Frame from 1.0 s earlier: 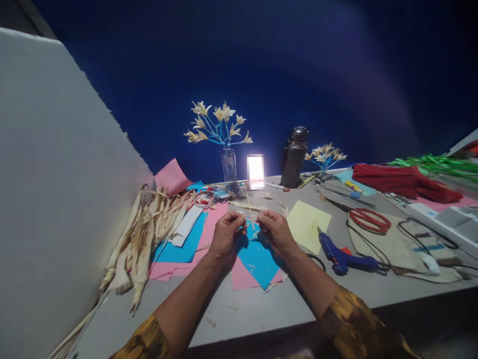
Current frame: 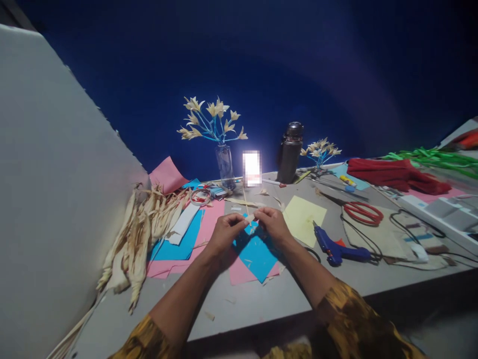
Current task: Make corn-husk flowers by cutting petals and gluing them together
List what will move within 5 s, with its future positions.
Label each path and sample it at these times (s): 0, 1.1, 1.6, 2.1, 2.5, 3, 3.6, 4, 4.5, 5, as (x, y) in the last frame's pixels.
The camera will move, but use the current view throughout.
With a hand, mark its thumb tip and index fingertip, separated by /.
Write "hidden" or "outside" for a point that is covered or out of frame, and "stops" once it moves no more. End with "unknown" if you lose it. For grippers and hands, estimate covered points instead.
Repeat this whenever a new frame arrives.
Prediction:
small corn-husk flower piece: (251, 217) (243, 214) (245, 214) (250, 217) (246, 212) (248, 214) (249, 215) (246, 213) (229, 205) (233, 208)
right hand: (255, 213)/(257, 220) (271, 209)/(271, 209) (258, 211)/(259, 210) (254, 221)/(255, 216) (254, 219)/(254, 209) (252, 215)/(254, 218) (249, 219)/(249, 217) (250, 217)/(252, 220) (259, 209)/(261, 214) (246, 226)/(250, 224)

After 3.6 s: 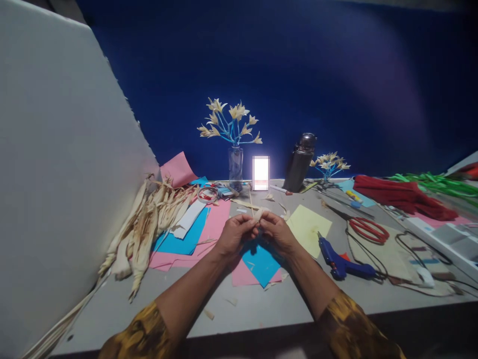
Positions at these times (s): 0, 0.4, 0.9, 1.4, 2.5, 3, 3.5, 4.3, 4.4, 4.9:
small corn-husk flower piece: (258, 216) (255, 214) (238, 204) (241, 208) (251, 215) (251, 213) (252, 212) (257, 215) (258, 215) (254, 213)
left hand: (259, 222)/(255, 224) (257, 218)/(252, 222) (241, 210)/(236, 213) (242, 211)/(239, 216) (250, 215)/(246, 218) (251, 216)/(245, 219) (250, 214)/(244, 217) (257, 218)/(250, 222) (257, 218)/(250, 222) (253, 215)/(248, 219)
right hand: (258, 221)/(257, 219) (259, 218)/(259, 223) (267, 212)/(268, 218) (251, 228)/(254, 227) (255, 216)/(255, 223) unknown

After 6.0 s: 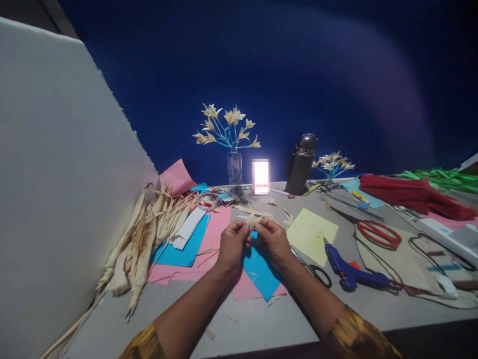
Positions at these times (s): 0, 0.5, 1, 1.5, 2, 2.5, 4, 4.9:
small corn-husk flower piece: (252, 221) (254, 221) (255, 222) (254, 223) (255, 222) (255, 223) (259, 231) (266, 235)
left hand: (253, 224)/(249, 229) (255, 227)/(251, 232) (253, 225)/(251, 231) (254, 227)/(249, 228) (255, 229)/(250, 229) (255, 228)/(250, 229) (259, 230)/(255, 236) (264, 240)/(256, 246)
right hand: (255, 225)/(255, 228) (254, 226)/(256, 233) (256, 225)/(258, 232) (257, 225)/(256, 233) (259, 224)/(258, 233) (257, 225)/(256, 233) (258, 229)/(261, 234) (367, 280)/(352, 260)

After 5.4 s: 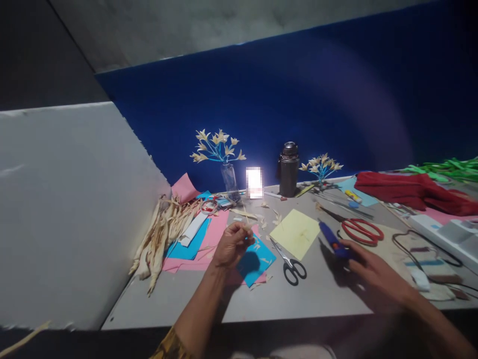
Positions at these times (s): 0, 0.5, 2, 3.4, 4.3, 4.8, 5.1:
small corn-husk flower piece: (250, 228) (282, 224) (285, 229) (285, 244) (276, 246) (291, 245) (310, 244)
blue hot glue gun: (338, 246) (323, 246) hidden (314, 259) stops
left hand: (247, 229)/(244, 234) (280, 228)/(274, 232) (288, 236)/(280, 238) (284, 248)/(279, 248) (273, 252)/(269, 257) (244, 242)/(243, 247) (219, 247)/(218, 259)
right hand: (343, 257)/(333, 248) (336, 263)/(325, 264) unknown

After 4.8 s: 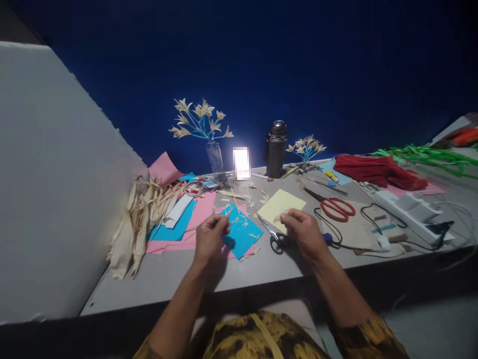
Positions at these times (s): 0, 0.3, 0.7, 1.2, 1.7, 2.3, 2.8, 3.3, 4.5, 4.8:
small corn-husk flower piece: (279, 218) (296, 216) (313, 215) (294, 232) (277, 246) (277, 248) (277, 248) (266, 226) (261, 227) (259, 228)
left hand: (233, 219)/(231, 224) (207, 225)/(206, 237) (216, 219)/(212, 226) (220, 210)/(221, 214) (211, 211)/(211, 214) (228, 218)/(228, 218) (229, 222)/(229, 224) (253, 233)/(249, 235) (255, 230)/(250, 233) (255, 229)/(249, 233)
right hand: (278, 216)/(284, 225) (299, 216)/(302, 222) (314, 218)/(317, 225) (295, 234)/(295, 240) (278, 247)/(280, 255) (279, 249)/(279, 255) (278, 249)/(278, 255) (267, 225)/(270, 236) (264, 225)/(267, 235) (262, 225)/(264, 233)

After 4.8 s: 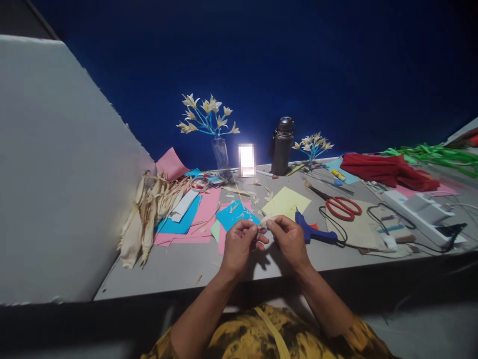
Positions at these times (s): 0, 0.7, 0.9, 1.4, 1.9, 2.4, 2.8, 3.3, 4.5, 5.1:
left hand: (261, 225)/(255, 228) (262, 226)/(257, 232) (262, 227)/(257, 232) (260, 230)/(259, 231) (258, 231)/(257, 236) (262, 233)/(254, 232) (263, 235)/(257, 236) (261, 231)/(255, 235) (261, 236)/(257, 240) (261, 239)/(258, 238)
right hand: (267, 221)/(269, 229) (267, 224)/(267, 232) (266, 224)/(267, 233) (268, 224)/(267, 232) (268, 225)/(268, 234) (266, 227)/(266, 235) (265, 230)/(266, 237) (268, 228)/(265, 234) (261, 234)/(263, 240) (262, 232)/(263, 239)

